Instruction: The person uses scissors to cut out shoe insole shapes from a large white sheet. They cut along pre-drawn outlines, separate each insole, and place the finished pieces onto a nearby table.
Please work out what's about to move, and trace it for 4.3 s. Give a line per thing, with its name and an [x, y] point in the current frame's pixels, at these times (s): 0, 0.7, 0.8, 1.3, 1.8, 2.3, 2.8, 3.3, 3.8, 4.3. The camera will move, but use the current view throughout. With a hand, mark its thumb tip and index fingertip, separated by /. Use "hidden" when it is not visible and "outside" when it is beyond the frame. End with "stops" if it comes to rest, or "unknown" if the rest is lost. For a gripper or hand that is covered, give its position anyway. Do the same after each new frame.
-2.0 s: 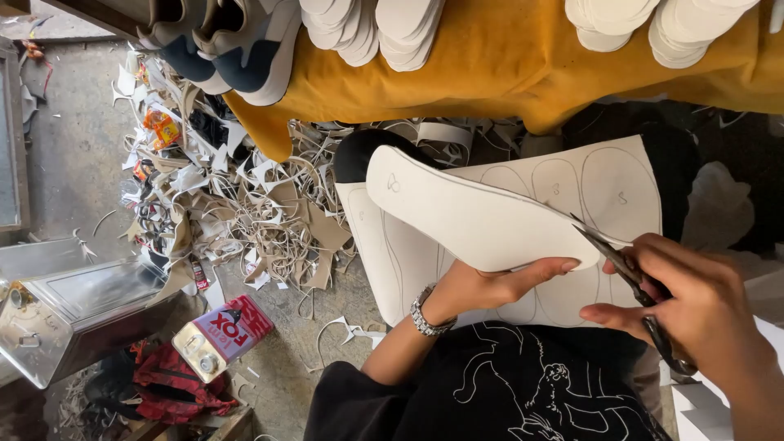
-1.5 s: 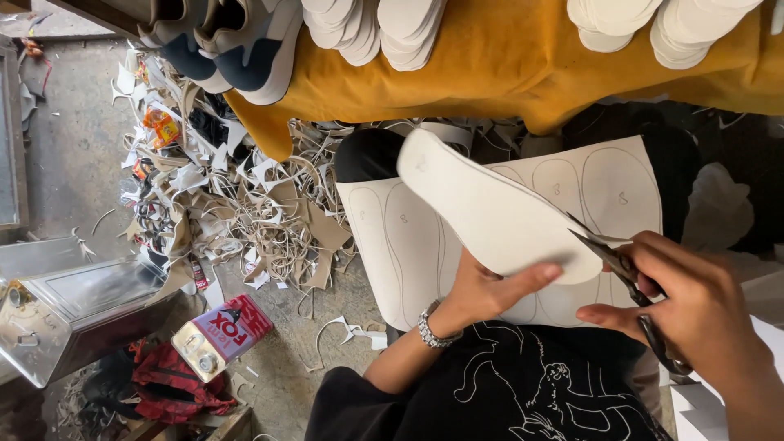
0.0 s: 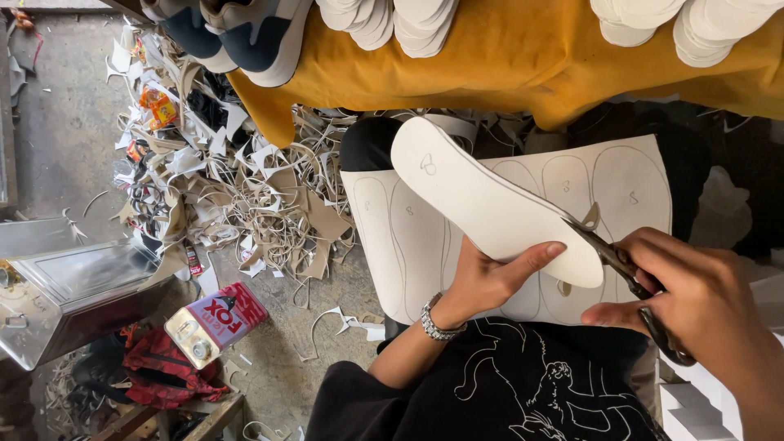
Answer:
black-handled scissors: [622, 263] [624, 264] [623, 262] [618, 269] [611, 267] [607, 259] [608, 265] [606, 270] stops
white cut-out insole: [495, 208] [506, 215] [508, 215] [492, 222] [499, 219] [506, 218] [510, 212] [513, 212] [517, 219] [527, 220]
left hand: [558, 248]/[559, 238] [567, 261]/[566, 241] [568, 263]/[569, 239] [528, 231]/[503, 264] [540, 235]/[507, 270] [546, 237]/[542, 238] [549, 238]/[528, 270] [551, 236]/[521, 266] [557, 247]/[562, 237] [524, 215]/[504, 253]
right hand: [580, 318]/[648, 290] [587, 330]/[643, 279] [582, 328]/[641, 276] [572, 322]/[648, 289] [565, 314]/[639, 281] [557, 317]/[611, 260] [570, 308]/[592, 249] [568, 306]/[605, 273] [566, 306]/[610, 277] [560, 305]/[604, 274]

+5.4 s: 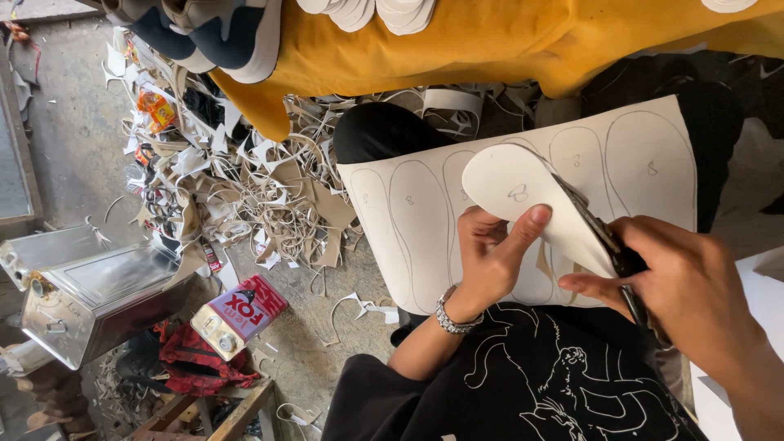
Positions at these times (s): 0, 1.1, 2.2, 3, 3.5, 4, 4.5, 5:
black-handled scissors: [615, 255] [625, 233] [750, 158] [704, 162] [728, 176] [696, 174] [743, 158] outside
white cut-out insole: [539, 203] [560, 209] outside outside hidden hidden hidden hidden
large white sheet with insole outlines: [451, 220] [451, 220] [451, 220] [451, 220] [451, 220] [451, 220] [542, 212] [631, 192]
left hand: [543, 210]/[532, 241] [572, 226]/[566, 246] [652, 10]/[620, 23] outside [518, 266]/[548, 242] [271, 253]/[264, 247] [579, 286]/[628, 270] [622, 294]/[662, 282]
right hand: [561, 287]/[613, 259] [568, 272]/[627, 239] outside/[690, 121] [751, 155]/[643, 141] [774, 167]/[710, 128] [723, 146]/[708, 131] outside/[724, 135] outside

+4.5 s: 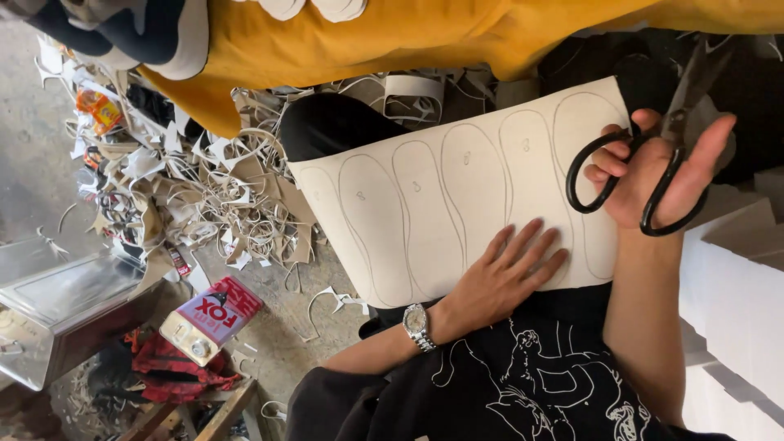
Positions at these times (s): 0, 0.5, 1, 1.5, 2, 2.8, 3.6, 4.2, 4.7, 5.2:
black-handled scissors: [662, 141] [731, 178] [686, 341] [659, 319] [656, 314] [661, 297] [671, 282] [679, 270] [683, 262] [680, 249]
large white sheet with insole outlines: [459, 206] [475, 197] [520, 180] [517, 186] [516, 187] [518, 186] [530, 188] stops
left hand: [525, 270]/[567, 252] [565, 275]/[597, 262] [621, 252]/[642, 245] [622, 258]/[646, 250] [622, 257]/[644, 250] [620, 271]/[641, 268] [622, 281]/[626, 281] [621, 284]/[630, 285] stops
right hand: [728, 126]/[642, 119] outside/[706, 147] [659, 342]/[659, 331] [632, 317]/[636, 326] [633, 318]/[638, 325] [633, 303]/[642, 313] [642, 284]/[666, 302] [648, 275]/[671, 278] [648, 269]/[675, 270] [640, 253]/[681, 268]

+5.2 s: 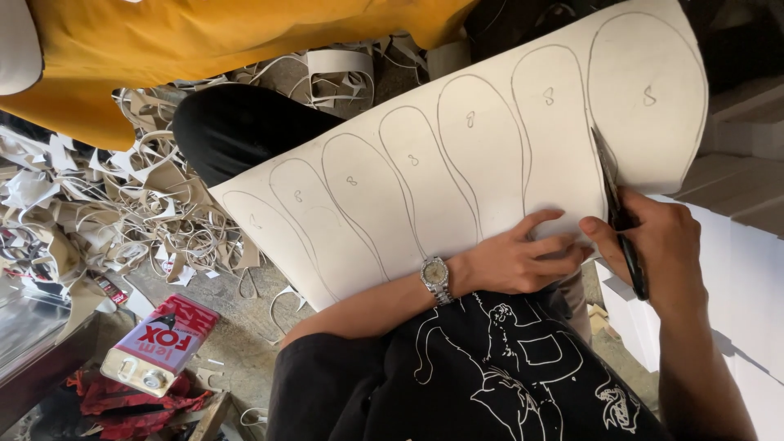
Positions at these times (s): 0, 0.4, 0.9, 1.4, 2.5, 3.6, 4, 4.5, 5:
black-handled scissors: [617, 211] [615, 202] [607, 190] [603, 179] [608, 130] [610, 143] [614, 128] [697, 222] [525, 202]
large white sheet with insole outlines: [472, 165] [473, 165] [470, 168] [468, 166] [441, 184] [407, 179] stops
white sheet piece with one insole outline: hidden hidden hidden hidden [658, 55] [664, 45] [698, 7] [497, 166] [447, 188]
left hand: [566, 256]/[576, 259] [570, 258]/[588, 254] [569, 262]/[586, 258] [570, 260]/[588, 256] [570, 263]/[588, 260] [678, 19]/[636, 10] outside/[663, 5] [549, 182]/[543, 148] [459, 204]/[459, 191]
right hand: [581, 220]/[620, 228] [578, 209]/[613, 218] [577, 191]/[616, 218] [580, 182]/[609, 213] [569, 130]/[613, 154] [566, 145]/[610, 150] [566, 140]/[611, 131] [657, 222]/[651, 206] [480, 205]/[518, 230]

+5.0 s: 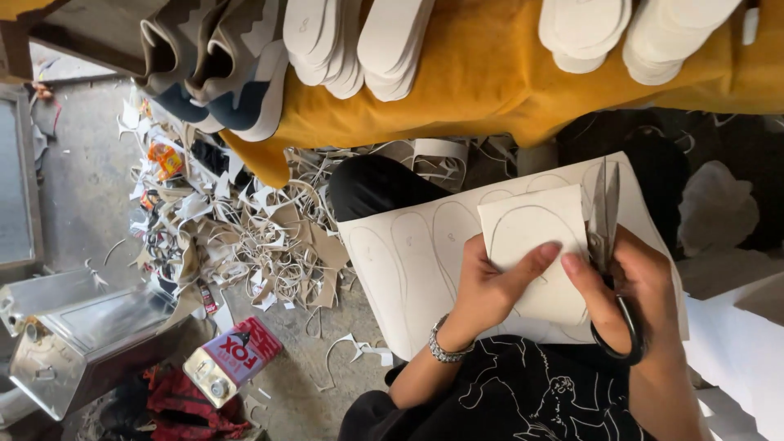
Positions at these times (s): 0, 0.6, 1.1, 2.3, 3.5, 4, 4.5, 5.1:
black-handled scissors: [605, 260] [574, 305] [578, 301] [592, 320] [600, 314] [604, 316] [610, 314] [614, 309]
white sheet piece with one insole outline: [537, 245] [504, 251] [498, 252] [515, 267] [529, 282] [532, 294] [531, 305] [529, 315]
left hand: [552, 248]/[552, 240] [511, 246]/[494, 265] [506, 245]/[496, 260] [534, 271]/[525, 277] [548, 290]/[504, 312] [541, 288]/[515, 308] [543, 299]/[525, 309] [549, 298]/[490, 309]
right hand: [566, 256]/[597, 283] [539, 327]/[566, 312] [537, 327]/[553, 293] [538, 329]/[572, 315] [544, 333]/[583, 313] [548, 341]/[595, 320] [561, 348]/[610, 326] [564, 352]/[622, 316]

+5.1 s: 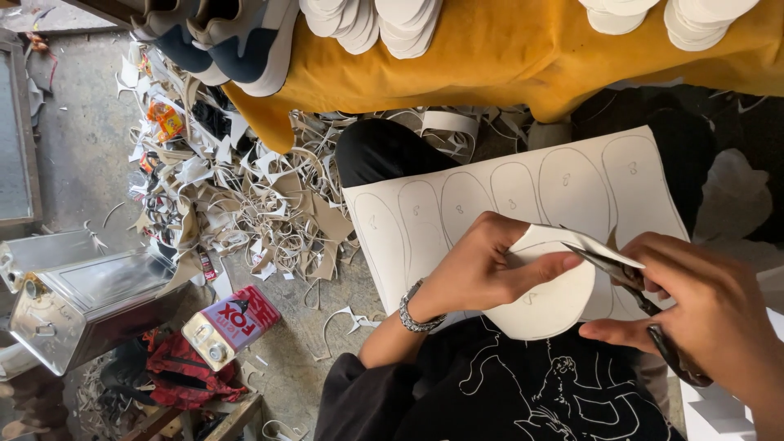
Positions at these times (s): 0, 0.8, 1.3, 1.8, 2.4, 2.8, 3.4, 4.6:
black-handled scissors: [635, 282] [677, 259] [631, 274] [643, 286] [651, 284] [651, 287] [654, 282] [635, 276]
white sheet piece with one insole outline: [545, 284] [545, 260] [524, 235] [502, 250] [491, 242] [488, 229] [471, 220] [492, 201]
left hand: [574, 263]/[507, 274] [456, 224]/[498, 237] [570, 257]/[591, 277] [570, 257]/[587, 278] [580, 264]/[595, 277] [555, 265]/[572, 253] [543, 287]/[571, 264] [566, 258]/[561, 240]
right hand: [577, 324]/[642, 290] [606, 292]/[672, 281] [568, 284]/[604, 260] [578, 306]/[628, 286] [584, 316]/[622, 274] [600, 340]/[637, 290] [595, 327]/[652, 298] [583, 337]/[627, 279]

